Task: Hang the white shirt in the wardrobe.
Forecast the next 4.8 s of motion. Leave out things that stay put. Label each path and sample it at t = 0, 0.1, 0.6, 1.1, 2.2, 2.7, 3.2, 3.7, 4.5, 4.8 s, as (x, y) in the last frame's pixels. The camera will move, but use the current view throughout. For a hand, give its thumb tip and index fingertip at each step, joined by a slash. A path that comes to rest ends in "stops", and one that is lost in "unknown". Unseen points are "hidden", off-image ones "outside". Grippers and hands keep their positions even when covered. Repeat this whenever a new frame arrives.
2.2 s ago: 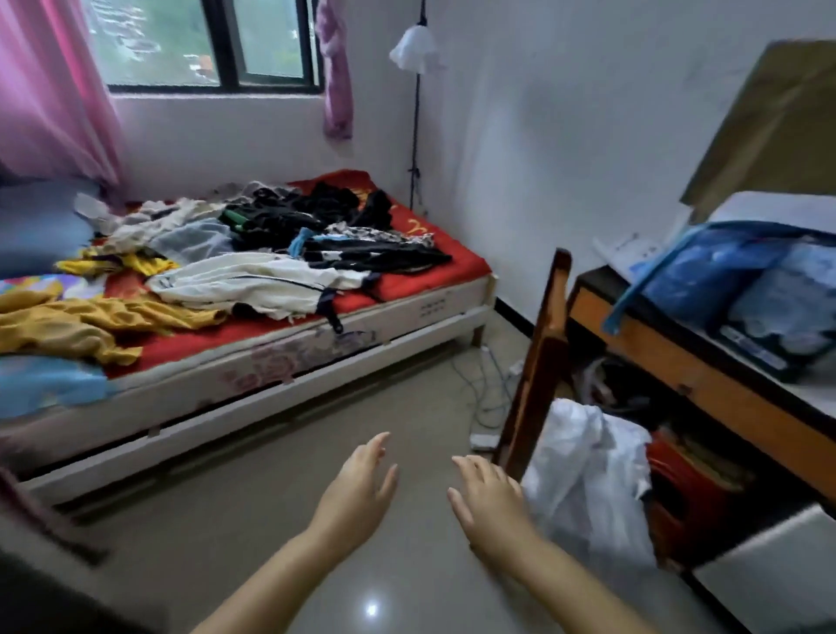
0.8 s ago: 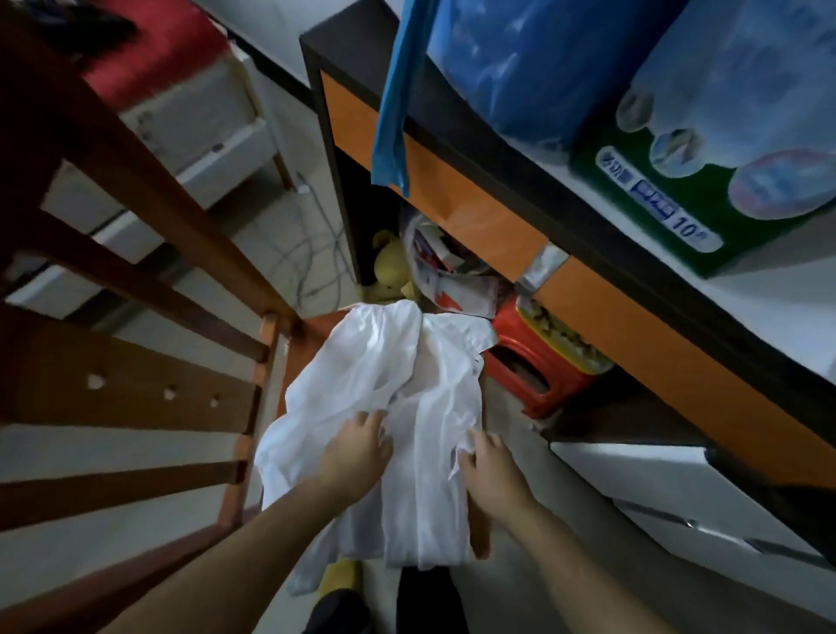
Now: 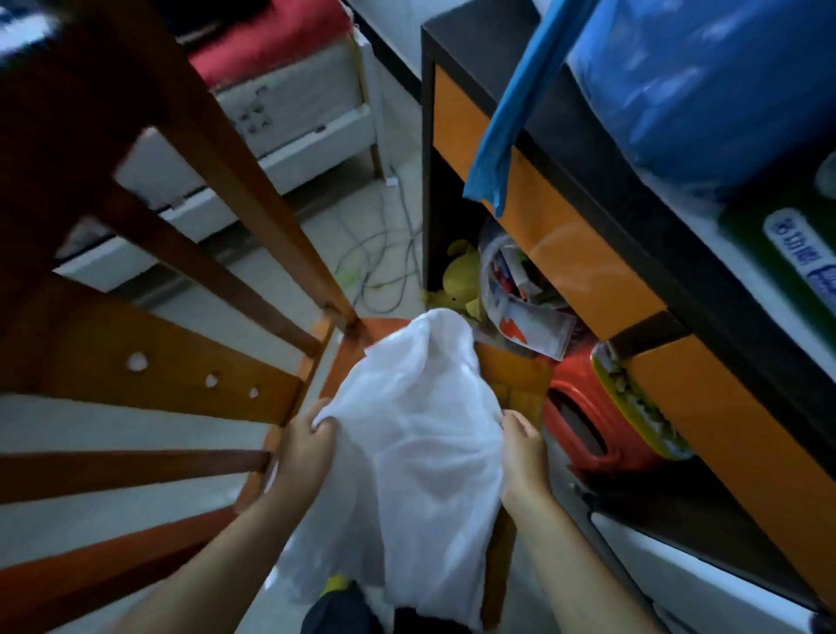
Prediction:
white shirt: (411, 457) (400, 467) outside hidden hidden hidden hidden hidden hidden hidden
left hand: (326, 413)/(347, 405) (293, 424)/(312, 420) unknown
right hand: (500, 420)/(485, 419) (504, 422)/(495, 435) unknown

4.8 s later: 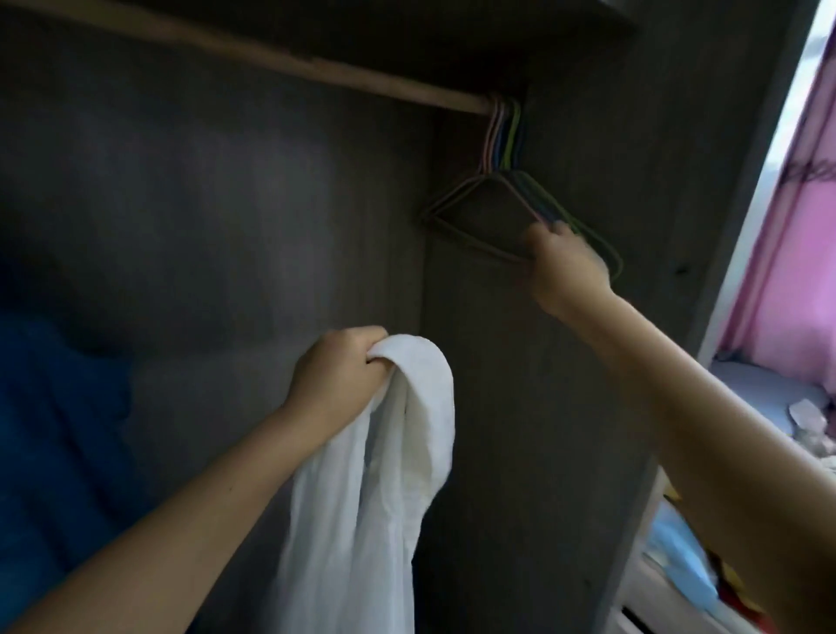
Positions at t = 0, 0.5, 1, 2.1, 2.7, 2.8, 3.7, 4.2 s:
white shirt: (372, 484) (363, 455) (319, 522) (343, 536) (358, 545) (359, 544) (360, 495) (284, 403)
pink hanger: (490, 216) (495, 193) (456, 451) (404, 466) (386, 433) (375, 434) (335, 372) (213, 223)
left hand: (379, 354)/(364, 373) (347, 348)/(346, 359) (302, 386)/(296, 390) (362, 364)/(361, 362) (300, 382)/(292, 388) (294, 385)/(289, 385) (258, 355)/(252, 362) (164, 271)/(116, 232)
right hand: (536, 265)/(530, 239) (533, 219)/(528, 205) (462, 388)/(445, 404) (381, 459)/(373, 452) (491, 452)/(482, 459) (499, 430)/(487, 433) (442, 349)/(431, 311) (291, 253)/(271, 278)

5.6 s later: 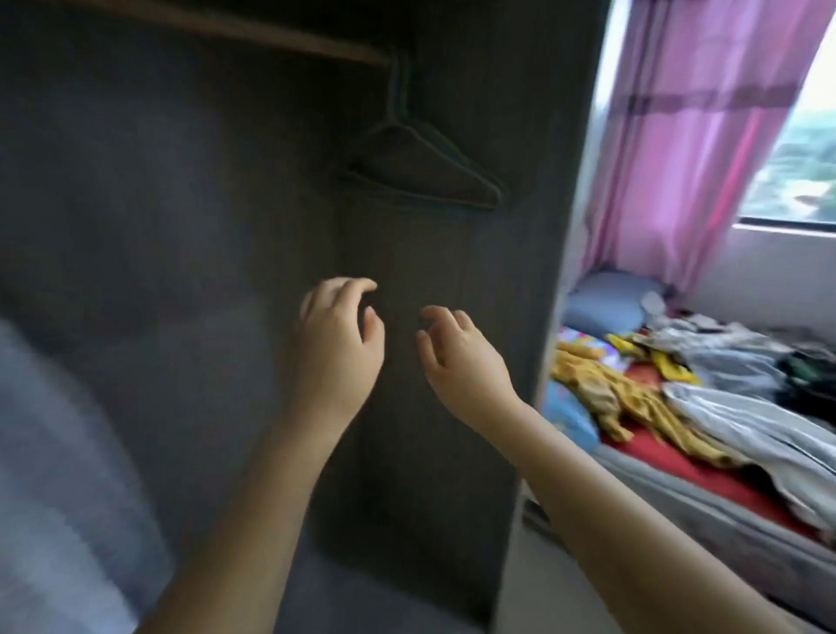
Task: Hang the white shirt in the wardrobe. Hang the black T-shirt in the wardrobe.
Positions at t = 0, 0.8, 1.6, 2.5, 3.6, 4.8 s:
left hand: (363, 309)/(368, 285) outside outside outside outside outside
right hand: (419, 323)/(420, 302) outside outside outside outside outside

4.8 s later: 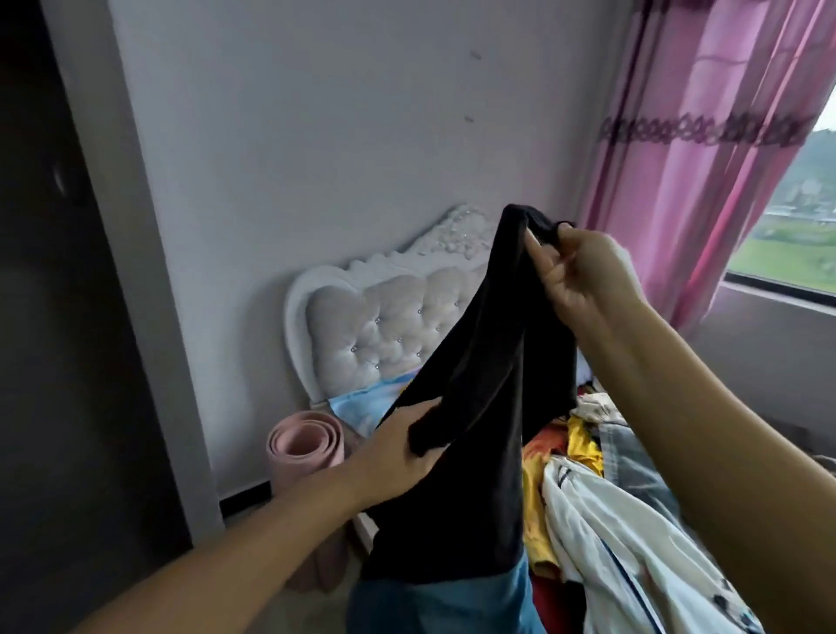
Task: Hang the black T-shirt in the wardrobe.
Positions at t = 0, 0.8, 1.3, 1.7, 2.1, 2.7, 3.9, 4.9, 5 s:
black T-shirt with blue panel: (477, 451) (299, 546) (287, 572) (268, 593) (6, 632) outside outside outside outside
left hand: (450, 434)/(460, 430) (281, 368)/(293, 362) (210, 416)/(218, 415) (218, 435)/(217, 404) outside outside outside outside outside
right hand: (546, 232)/(546, 222) (340, 403)/(326, 387) (281, 432)/(269, 454) (187, 399)/(185, 434) (152, 457)/(131, 454) (22, 378)/(36, 383) (34, 114)/(44, 113) outside outside

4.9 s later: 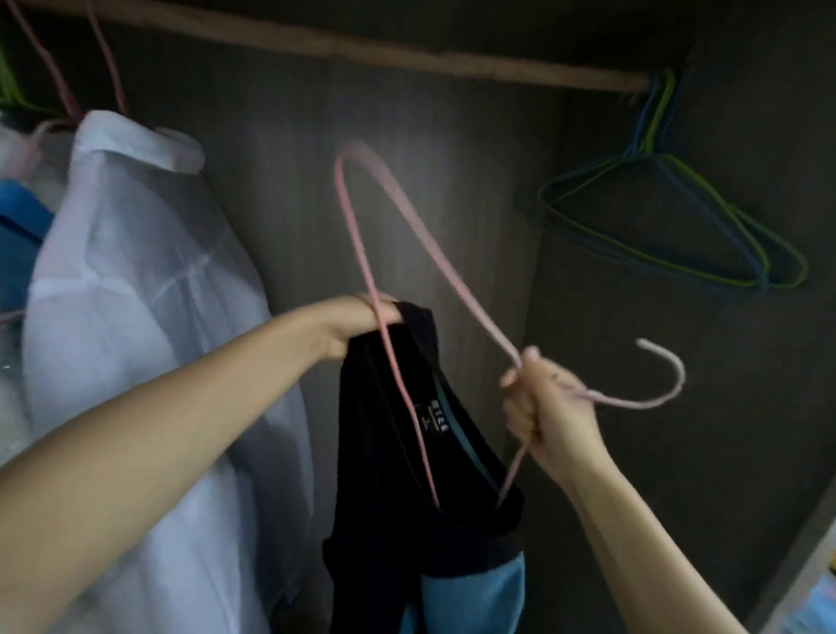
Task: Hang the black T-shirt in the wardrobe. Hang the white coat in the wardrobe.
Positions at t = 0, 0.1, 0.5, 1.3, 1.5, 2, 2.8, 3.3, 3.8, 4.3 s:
black T-shirt with blue panel: (418, 503) (420, 491) (475, 538) (311, 364) (253, 346) (184, 371) (251, 453) stops
pale pink hanger: (457, 373) (450, 419) (479, 455) (284, 152) (187, 86) (135, 104) hidden hidden hidden hidden
left hand: (400, 329)/(407, 334) (359, 313)/(368, 314) (362, 361)/(388, 365) (279, 177)/(325, 203) (185, 200)/(216, 156) (81, 233)/(73, 152) (589, 469)/(599, 445) outside unknown
right hand: (530, 348)/(509, 383) (512, 389)/(484, 409) (514, 405)/(499, 434) (264, 125)/(261, 115) (154, 74)/(149, 56) (112, 122)/(141, 137) (622, 497)/(615, 503) unknown

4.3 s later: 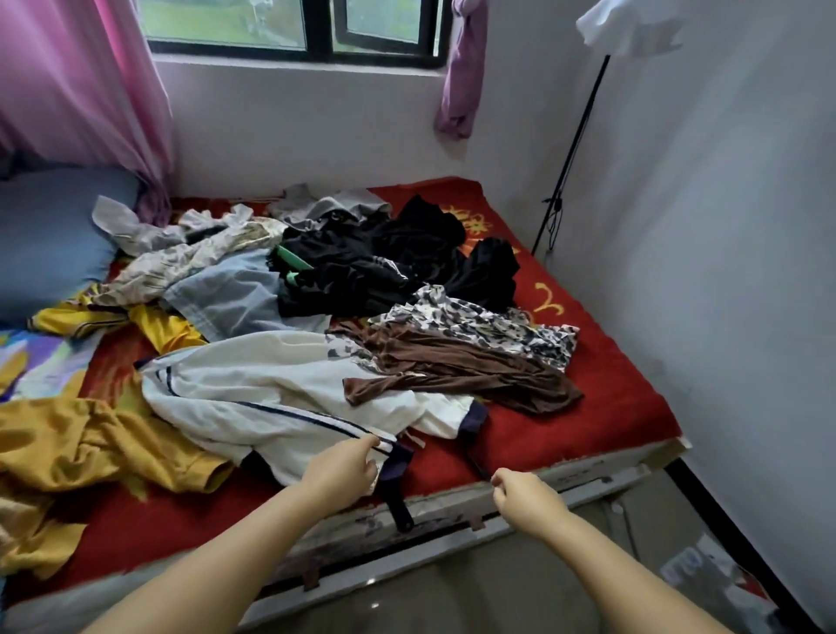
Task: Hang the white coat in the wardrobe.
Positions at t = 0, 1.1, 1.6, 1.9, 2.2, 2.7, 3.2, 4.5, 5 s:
white coat with navy trim: (294, 399) (294, 399) (261, 396) (253, 358) (167, 342) hidden hidden hidden hidden
left hand: (374, 455)/(381, 435) (210, 398)/(172, 419) (187, 391)/(190, 388) (189, 332)/(198, 311) (67, 234)/(88, 239) unknown
right hand: (498, 482)/(491, 478) (266, 389)/(273, 373) (269, 337)/(266, 342) (222, 302)/(225, 317) (84, 292)/(59, 318) unknown

